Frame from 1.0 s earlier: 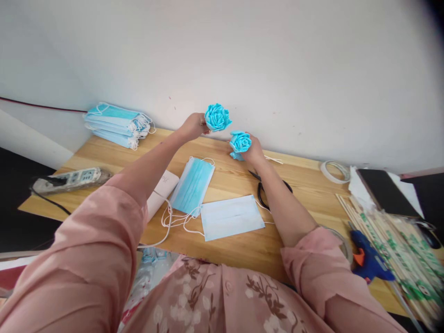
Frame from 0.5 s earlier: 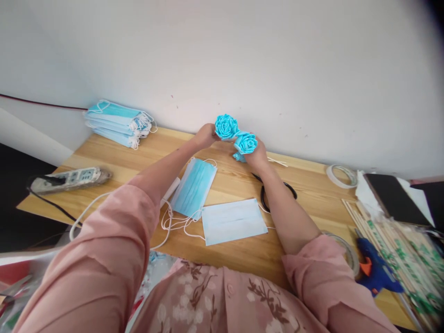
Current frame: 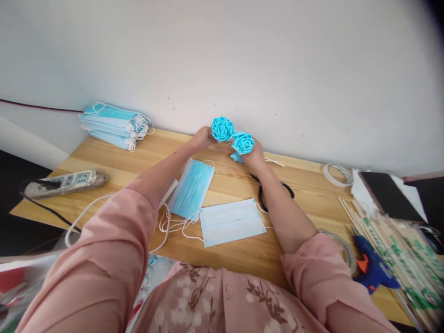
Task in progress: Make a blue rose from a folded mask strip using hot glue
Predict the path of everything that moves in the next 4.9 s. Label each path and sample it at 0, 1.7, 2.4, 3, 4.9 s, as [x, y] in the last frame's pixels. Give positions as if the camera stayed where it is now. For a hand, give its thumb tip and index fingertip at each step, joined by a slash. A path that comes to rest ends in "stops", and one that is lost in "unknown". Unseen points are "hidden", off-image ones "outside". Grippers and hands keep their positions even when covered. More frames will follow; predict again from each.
larger blue rose: [222, 129] hidden [216, 129] [213, 130] [218, 132]

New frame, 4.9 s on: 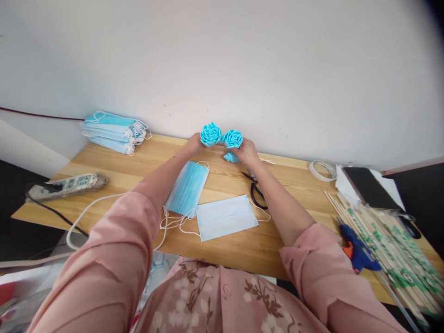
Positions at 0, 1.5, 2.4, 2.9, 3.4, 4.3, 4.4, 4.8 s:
black scissors: [255, 190] [255, 190] [255, 190] [255, 190] [257, 194] [269, 196] [268, 198] [273, 201]
white power bank: [168, 190] [168, 190] [168, 190] [168, 190] [168, 190] [168, 190] [168, 190] [154, 192]
right hand: [230, 147]/[230, 145] [230, 149]/[231, 145] [231, 148]/[231, 146] [241, 152]/[240, 145] [266, 188]/[264, 181] [274, 197]/[274, 187] [271, 198]/[269, 188] [207, 181]/[199, 169]

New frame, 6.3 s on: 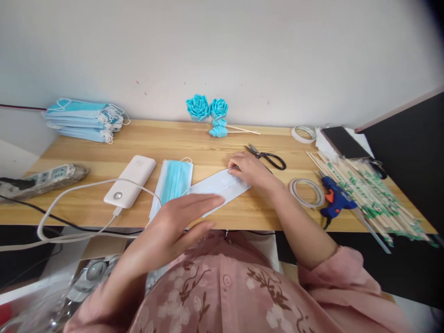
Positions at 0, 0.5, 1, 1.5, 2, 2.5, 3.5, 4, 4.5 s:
single pale face mask: [221, 187] [233, 190] [231, 176] [230, 177] [230, 177] [227, 170] [226, 195] stops
left hand: [208, 219]/[225, 200] [234, 183]/[234, 186] [234, 166]/[231, 165] [232, 167]/[232, 169] [233, 167]/[231, 169] [228, 161]/[228, 162] [235, 146]/[233, 153] unknown
right hand: [231, 170]/[230, 171] [249, 165]/[244, 158] [244, 165]/[246, 146] [244, 134]/[242, 130] [248, 130]/[244, 129] [243, 161]/[238, 150] [247, 125]/[241, 126] [238, 129]/[235, 129] [238, 128]/[236, 130]

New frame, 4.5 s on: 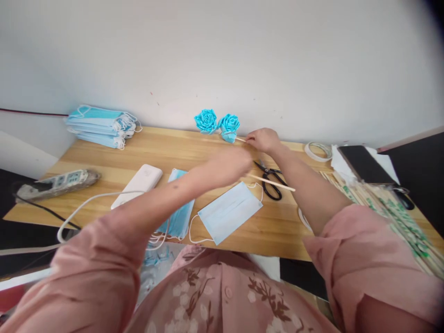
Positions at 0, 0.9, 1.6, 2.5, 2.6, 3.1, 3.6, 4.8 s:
left hand: [233, 171]/[230, 177] [181, 126]/[184, 123] [190, 131]/[192, 130] [198, 131]/[198, 130] [198, 131]/[197, 130] [198, 133]/[197, 127] [176, 99]/[175, 93] [234, 293]/[256, 295]
right hand: [248, 140]/[245, 141] [248, 140]/[246, 141] [239, 140]/[238, 131] [227, 140]/[229, 133] [226, 140]/[228, 134] [227, 142]/[227, 130] [284, 128]/[278, 115] [239, 185]/[241, 187]

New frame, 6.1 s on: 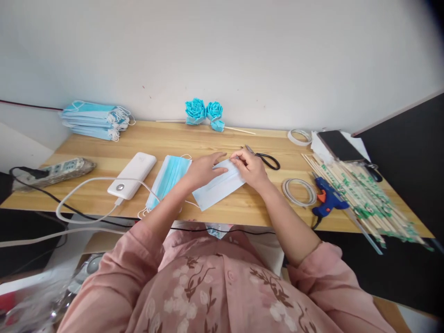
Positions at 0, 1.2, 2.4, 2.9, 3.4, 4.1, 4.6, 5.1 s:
single pale face mask: [218, 186] [219, 171] [219, 169] [225, 175] [222, 174] [204, 162] [210, 160] [228, 158]
black scissors: [264, 159] [264, 159] [264, 159] [264, 159] [264, 159] [257, 160] [263, 147] [250, 140]
left hand: [226, 169]/[227, 156] [217, 158]/[216, 162] [207, 163]/[204, 152] [221, 175]/[212, 156] [218, 174]/[213, 162] [205, 161]/[200, 156] [209, 156]/[209, 159] [191, 173]/[196, 166]
right hand: [231, 159]/[229, 160] [227, 159]/[232, 171] [230, 157]/[233, 170] [229, 157]/[234, 164] [249, 142]/[246, 148] [260, 167]/[257, 159] [255, 145]/[251, 140] [231, 145]/[232, 136]

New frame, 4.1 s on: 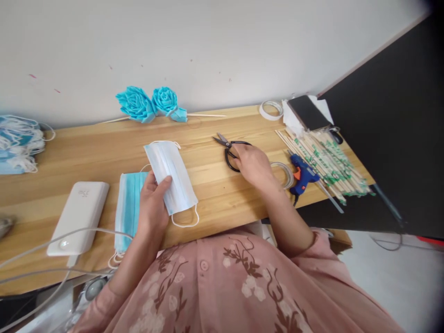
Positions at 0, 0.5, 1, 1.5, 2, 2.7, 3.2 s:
single pale face mask: [171, 177] [177, 182] [200, 176] [195, 175] [194, 177] [197, 175] [189, 181]
thin stack of blue masks: [131, 208] [131, 208] [130, 205] [120, 210] stops
black scissors: [232, 151] [235, 152] [218, 148] [209, 152] [208, 154] [213, 150] [213, 147]
white power bank: [79, 217] [79, 217] [79, 217] [79, 217] [89, 205] [80, 218] [80, 218]
left hand: [172, 176]/[164, 167] [173, 178]/[175, 176] [159, 196]/[164, 181] [125, 222]/[127, 196] [109, 209]/[84, 190] [193, 148]/[194, 141] [195, 163]/[195, 156]
right hand: [237, 160]/[232, 149] [227, 154]/[221, 139] [197, 158]/[197, 139] [191, 158]/[191, 148] [192, 160]/[189, 150] [194, 160]/[191, 141] [193, 156]/[196, 135]

